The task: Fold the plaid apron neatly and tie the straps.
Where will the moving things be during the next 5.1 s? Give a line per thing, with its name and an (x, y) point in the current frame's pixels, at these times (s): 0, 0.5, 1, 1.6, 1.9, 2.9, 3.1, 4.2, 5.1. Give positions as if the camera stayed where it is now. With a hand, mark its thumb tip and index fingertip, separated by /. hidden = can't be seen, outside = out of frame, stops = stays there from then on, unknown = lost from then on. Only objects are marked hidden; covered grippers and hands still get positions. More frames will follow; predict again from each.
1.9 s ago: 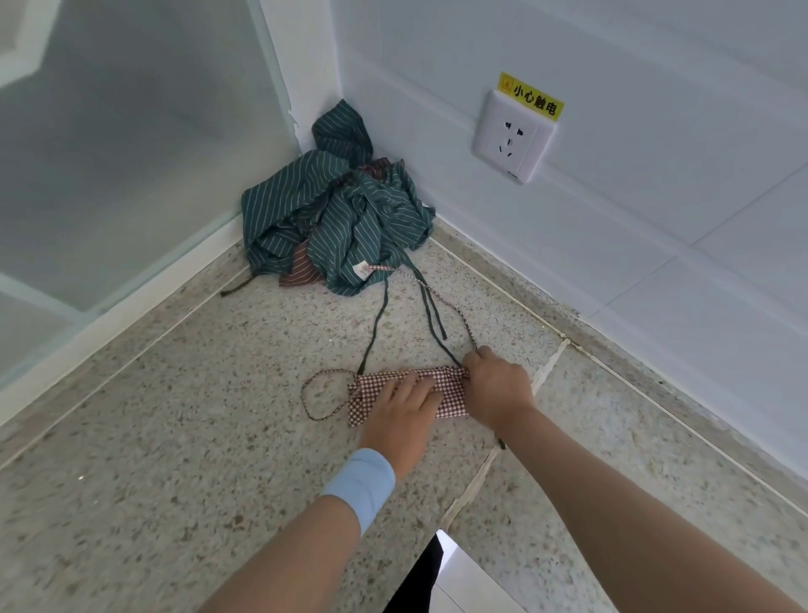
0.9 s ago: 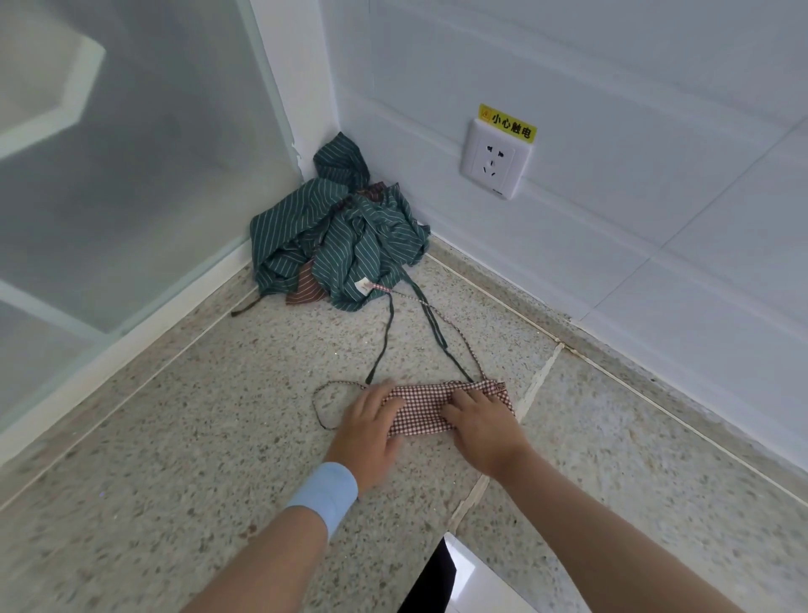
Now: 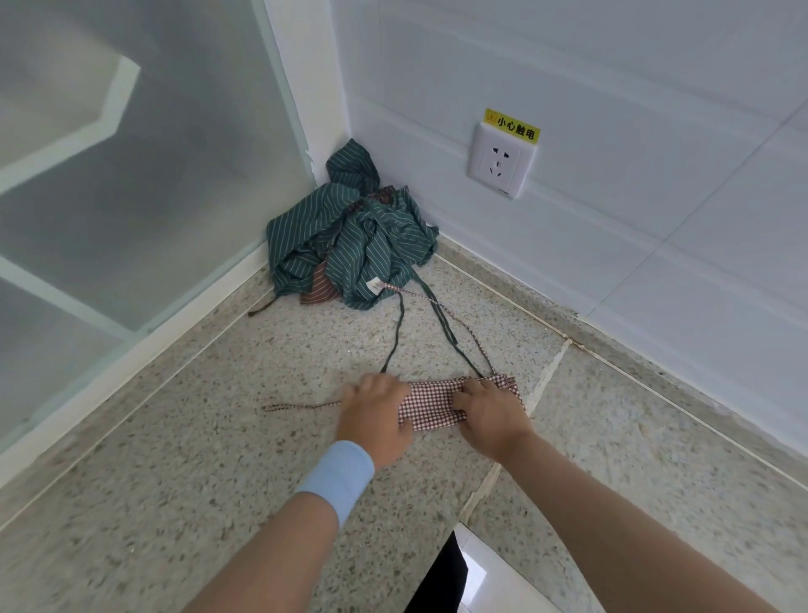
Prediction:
red and white plaid apron: (436, 403) (441, 398) (448, 391) (446, 389) (440, 431) (418, 438) (435, 397) (439, 421) (388, 386)
left hand: (410, 417)/(406, 389) (409, 398)/(405, 402) (416, 403)/(431, 387) (426, 396)/(437, 379) (454, 421)/(454, 420) (494, 452)/(478, 372) (496, 436)/(469, 342) (404, 427)/(449, 396) (359, 329)/(396, 359)
right hand: (461, 416)/(457, 405) (468, 404)/(480, 404) (460, 386)/(478, 372) (472, 393)/(466, 387) (472, 380)/(464, 368) (425, 382)/(417, 402) (430, 345)/(442, 355) (433, 317)/(431, 331) (420, 426)/(417, 447)

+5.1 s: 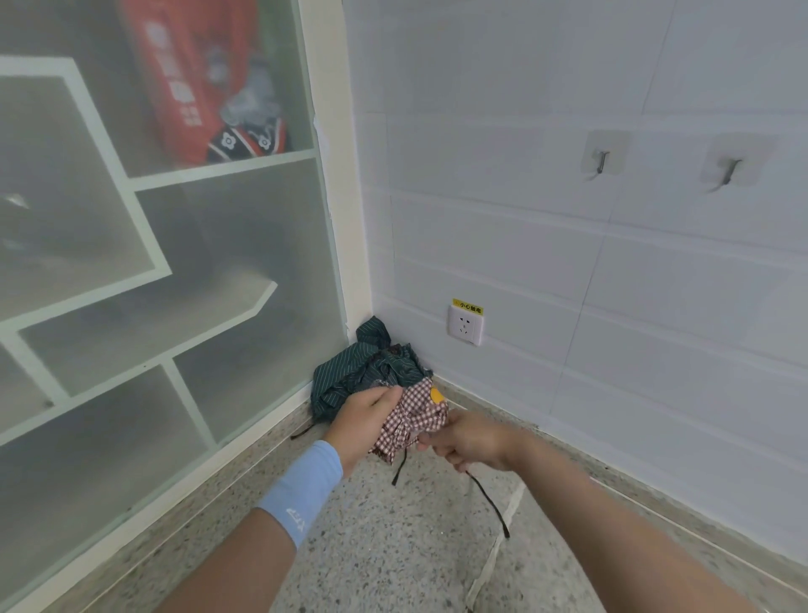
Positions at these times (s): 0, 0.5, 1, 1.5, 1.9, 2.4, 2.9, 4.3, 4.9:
red and white plaid apron: (409, 417) (414, 471) (383, 439) (407, 471) (402, 514) (409, 552) (409, 563) (420, 564) (417, 567)
left hand: (397, 384)/(413, 402) (413, 444)/(397, 469) (369, 416)/(383, 422) (395, 448)/(410, 453) (397, 500)/(389, 520) (407, 525)/(410, 541) (410, 545)/(408, 566) (412, 553)/(411, 559) (407, 557)/(411, 560)
right hand: (426, 446)/(424, 453) (420, 432)/(434, 445) (394, 467)/(391, 487) (429, 452)/(407, 463) (399, 502)/(399, 494) (409, 528)/(427, 533) (416, 539)/(415, 541) (422, 558)/(420, 565) (422, 565)/(422, 579)

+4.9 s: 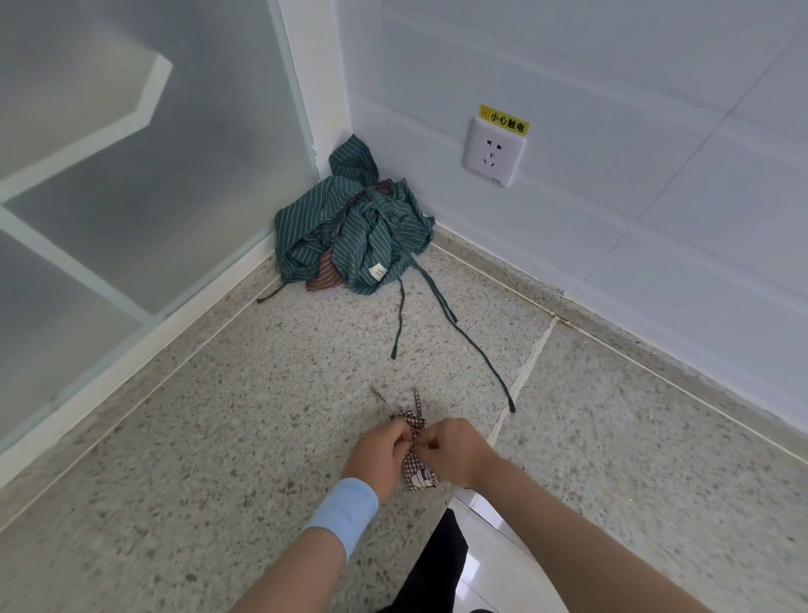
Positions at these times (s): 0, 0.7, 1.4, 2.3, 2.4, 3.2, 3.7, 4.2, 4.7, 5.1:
red and white plaid apron: (414, 451) (419, 444) (411, 430) (406, 411) (410, 416) (409, 444) (400, 424) (403, 426) (390, 433) (389, 432)
left hand: (403, 441)/(408, 444) (420, 445)/(416, 452) (397, 417)/(384, 441) (382, 406)/(361, 422) (379, 411)/(361, 426) (405, 413)/(406, 423) (405, 431)/(407, 444) (398, 420)/(400, 427) (381, 422)/(394, 431) (398, 426)/(395, 436)
right hand: (420, 450)/(419, 462) (424, 443)/(422, 450) (432, 433)/(430, 438) (427, 411)/(430, 421) (431, 414)/(442, 425) (409, 424)/(406, 419) (398, 420)/(405, 426) (419, 426)/(418, 433) (410, 422)/(416, 435) (404, 413)/(397, 419)

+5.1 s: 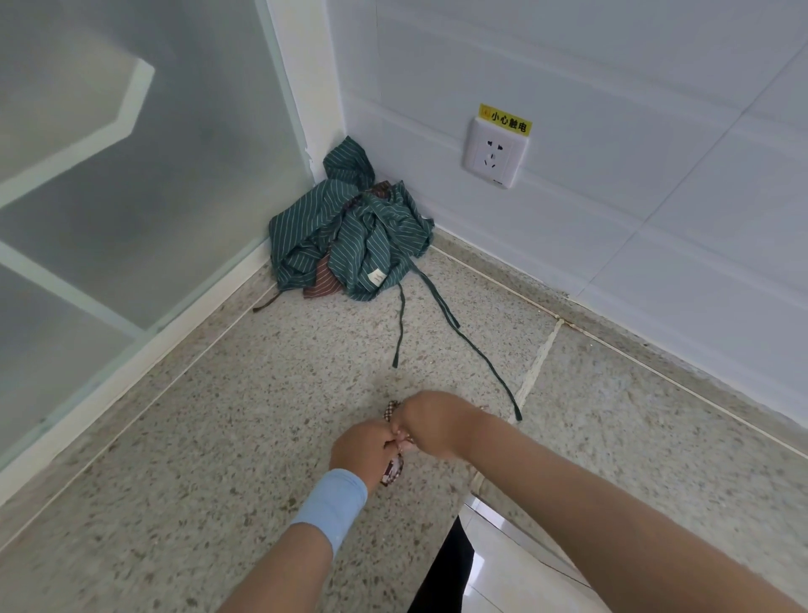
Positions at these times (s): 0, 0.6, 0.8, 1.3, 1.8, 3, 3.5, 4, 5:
red and white plaid apron: (393, 446) (395, 454) (402, 453) (403, 456) (397, 446) (400, 444) (491, 384) (699, 259) outside
left hand: (402, 439)/(399, 449) (385, 444)/(395, 444) (389, 448)/(399, 453) (381, 456)/(387, 466) (369, 449)/(385, 454) (407, 466)/(397, 433) (508, 407)/(492, 340) (806, 217)/(769, 162) outside
right hand: (408, 427)/(400, 432) (397, 463)/(398, 454) (394, 466)/(393, 451) (414, 460)/(416, 464) (424, 437)/(428, 440) (427, 447)/(393, 423) (508, 370)/(522, 398) (807, 204)/outside outside

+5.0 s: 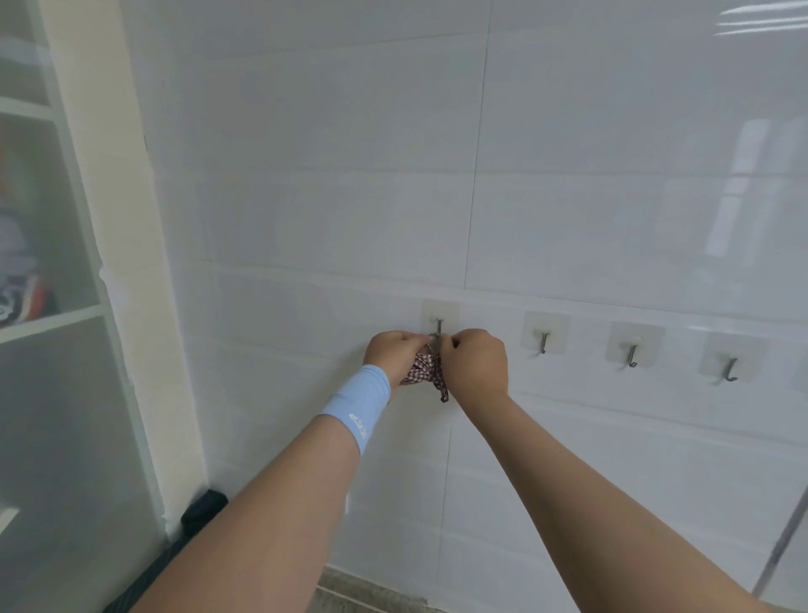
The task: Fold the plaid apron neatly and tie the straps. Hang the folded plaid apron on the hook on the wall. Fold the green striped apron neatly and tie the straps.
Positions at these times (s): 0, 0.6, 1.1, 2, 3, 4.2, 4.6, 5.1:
red and white plaid apron: (425, 364) (427, 384) (439, 386) stops
green striped apron: (230, 599) (230, 599) (230, 599) (230, 599) outside outside outside outside
green striped apron: (189, 525) (189, 525) (189, 525) (197, 607) outside stops
left hand: (429, 339)/(430, 346) (422, 380)/(414, 353) (283, 520)/(286, 497) (163, 605)/(164, 586) outside/(248, 589) (220, 548)/(241, 535) (266, 561)/(256, 508) (191, 572)/(203, 563)
right hand: (450, 339)/(456, 366) (438, 394)/(442, 373) (322, 534)/(311, 532) (191, 585)/(187, 574) outside/(272, 601) outside/(269, 530) (303, 501)/(277, 506) (290, 585)/(276, 480)

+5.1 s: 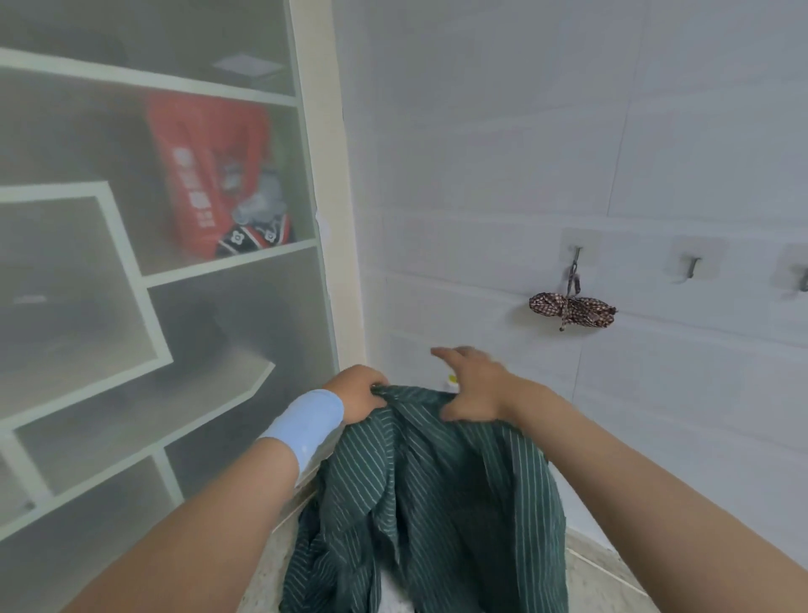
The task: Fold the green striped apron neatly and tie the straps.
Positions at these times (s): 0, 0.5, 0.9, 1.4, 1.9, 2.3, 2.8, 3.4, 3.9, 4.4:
green striped apron: (442, 506) (410, 501) (406, 477) (406, 472) (408, 493) (416, 521) (411, 560) outside outside outside
left hand: (384, 399)/(389, 398) (345, 411)/(354, 418) (370, 383)/(379, 384) (365, 396)/(370, 385) (335, 401)/(362, 393) (359, 388)/(354, 394) (371, 427)/(364, 440) (406, 565)/(415, 550) (433, 570)/(445, 555) (428, 515)/(423, 523)
right hand: (449, 417)/(436, 355) (460, 389)/(453, 383) (398, 355)/(398, 381) (435, 328)/(446, 341) (465, 377)/(472, 418) (475, 404)/(474, 408) (483, 440)/(481, 449) (432, 581)/(420, 561) (504, 581)/(494, 571) (454, 526)/(455, 539)

